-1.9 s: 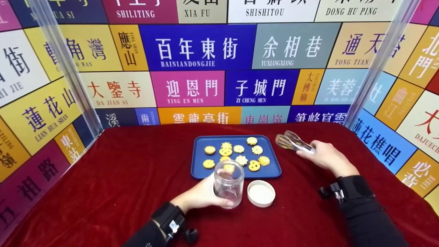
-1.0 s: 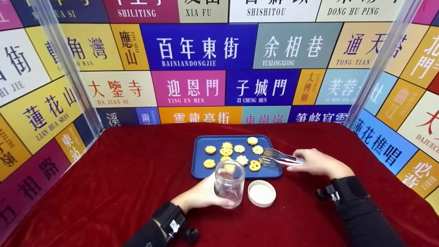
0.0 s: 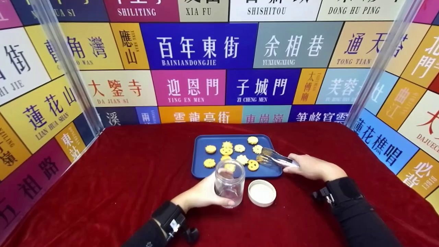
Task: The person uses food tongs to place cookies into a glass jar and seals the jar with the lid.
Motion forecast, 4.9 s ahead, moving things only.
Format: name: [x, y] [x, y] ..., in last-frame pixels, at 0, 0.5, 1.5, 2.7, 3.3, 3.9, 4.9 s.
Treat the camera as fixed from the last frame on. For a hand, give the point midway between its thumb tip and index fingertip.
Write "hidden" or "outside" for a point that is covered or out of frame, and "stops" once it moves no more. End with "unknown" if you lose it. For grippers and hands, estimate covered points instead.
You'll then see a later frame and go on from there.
metal food tongs: [279, 160] [280, 156] [274, 144] [255, 162] [255, 162] [260, 150] [275, 160]
round golden cookie: [261, 158] [265, 156] [256, 140] [234, 160] [229, 196] stops
right hand: [289, 165] [291, 162] [286, 150] [269, 167] [268, 166] [273, 155] [287, 164]

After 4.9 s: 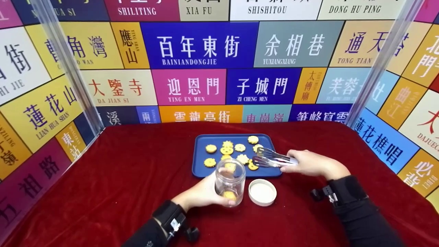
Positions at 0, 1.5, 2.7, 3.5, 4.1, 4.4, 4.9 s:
metal food tongs: [275, 159] [270, 163] [264, 149] [253, 161] [253, 163] [254, 161] [259, 143]
smiley face cookie: [253, 165] [255, 159] [246, 142] [234, 156] [229, 188] stops
right hand: [288, 164] [283, 168] [279, 155] [272, 166] [271, 169] [268, 167] [271, 153]

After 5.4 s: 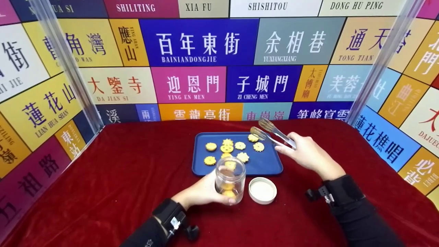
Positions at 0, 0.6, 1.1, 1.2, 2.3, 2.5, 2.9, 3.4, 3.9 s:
metal food tongs: [274, 135] [273, 145] [272, 150] [272, 150] [269, 151] [267, 150] [269, 151] stops
right hand: [284, 144] [284, 153] [281, 155] [282, 155] [279, 155] [278, 155] [279, 156] stops

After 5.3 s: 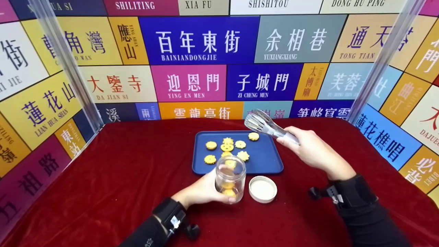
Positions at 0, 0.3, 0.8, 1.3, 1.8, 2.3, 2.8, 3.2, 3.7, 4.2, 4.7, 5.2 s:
metal food tongs: [272, 129] [264, 139] [257, 157] [257, 157] [256, 156] [261, 144] [261, 150] [259, 155] [259, 158] [258, 159] [258, 159] [262, 148]
scalloped yellow cookie: [255, 123] [244, 136] [235, 158] [234, 160] [229, 185] hidden hidden hidden hidden hidden hidden hidden
pale flower-shaped cookie: [243, 156] [243, 156] [243, 156] [243, 156] [243, 156] [243, 156] [243, 156] [243, 156] [244, 156] [244, 157] [244, 158] [247, 146]
right hand: [282, 136] [277, 145] [272, 161] [270, 161] [269, 159] [272, 150] [274, 155] [271, 159] [270, 161] [272, 165] [274, 164] [277, 154]

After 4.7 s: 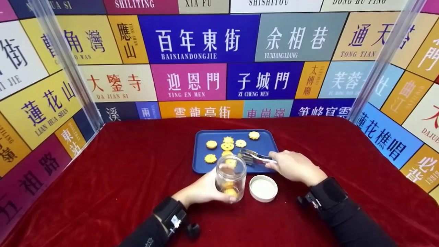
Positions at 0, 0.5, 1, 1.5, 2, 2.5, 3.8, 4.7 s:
metal food tongs: [259, 158] [262, 147] [263, 139] [256, 141] [248, 157] [247, 159] [261, 140] [273, 138]
pale flower-shaped cookie: [245, 157] [248, 145] [248, 135] [237, 137] [229, 155] [229, 158] [235, 188] [235, 188]
right hand: [275, 163] [277, 153] [278, 147] [273, 149] [269, 163] [269, 164] [273, 148] [284, 145]

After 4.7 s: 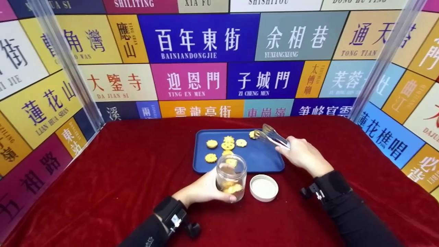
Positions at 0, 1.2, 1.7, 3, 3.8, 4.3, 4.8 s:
metal food tongs: [273, 138] [264, 137] [265, 138] [275, 135] [267, 127] [256, 144] [257, 155]
round fluted cookie: [254, 134] [255, 134] [257, 135] [263, 132] [248, 122] [234, 141] [232, 155]
right hand: [284, 145] [275, 139] [276, 142] [289, 143] [281, 135] [271, 150] [275, 161]

